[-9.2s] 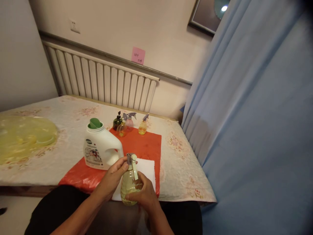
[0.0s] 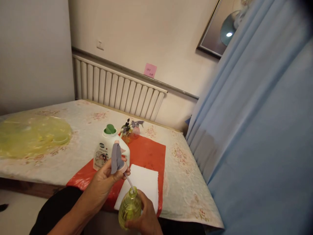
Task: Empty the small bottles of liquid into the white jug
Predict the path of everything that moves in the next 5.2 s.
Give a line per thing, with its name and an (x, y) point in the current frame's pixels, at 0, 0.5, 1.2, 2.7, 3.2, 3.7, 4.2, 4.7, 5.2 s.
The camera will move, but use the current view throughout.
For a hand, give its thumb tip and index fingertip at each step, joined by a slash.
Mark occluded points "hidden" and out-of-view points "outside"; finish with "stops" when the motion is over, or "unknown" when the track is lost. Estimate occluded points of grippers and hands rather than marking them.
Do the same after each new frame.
clear yellow ribbed bottle: (130, 209) (129, 205) (135, 152) (123, 129) (123, 129) (121, 128) (119, 126) (118, 126) (120, 128)
gray and pink spray head with tube: (117, 159) (97, 154) (74, 180) hidden hidden (79, 178) (77, 177) stops
left hand: (126, 168)/(125, 162) (114, 163)/(113, 158) (79, 187)/(81, 180) unknown
right hand: (123, 226)/(130, 195) (123, 224)/(129, 192) (132, 160)/(134, 145) (132, 131)/(125, 122) (131, 129)/(125, 121) (130, 128)/(123, 119) (129, 126)/(121, 118) (126, 125)/(119, 118) (129, 131)/(123, 122)

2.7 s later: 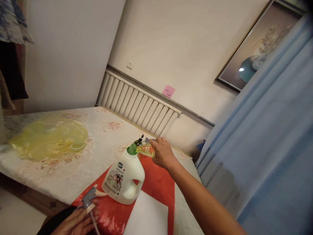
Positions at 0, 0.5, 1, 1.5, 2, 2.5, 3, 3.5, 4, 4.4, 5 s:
clear yellow ribbed bottle: (147, 150) (147, 150) (147, 149) (146, 148) (145, 147) (145, 149) (155, 192) (158, 222) (157, 226) (154, 233) outside
gray and pink spray head with tube: hidden hidden (90, 197) (90, 197) (90, 197) (89, 200) (98, 183) (128, 177) (142, 189) (150, 203) (156, 204)
right hand: (156, 154)/(150, 142) (156, 153)/(150, 141) (156, 151)/(149, 140) (155, 149)/(148, 139) (152, 148)/(147, 138) (153, 154)/(148, 142) (153, 205)/(157, 182) outside/(162, 205) outside/(161, 208) outside/(157, 213) outside/(154, 222)

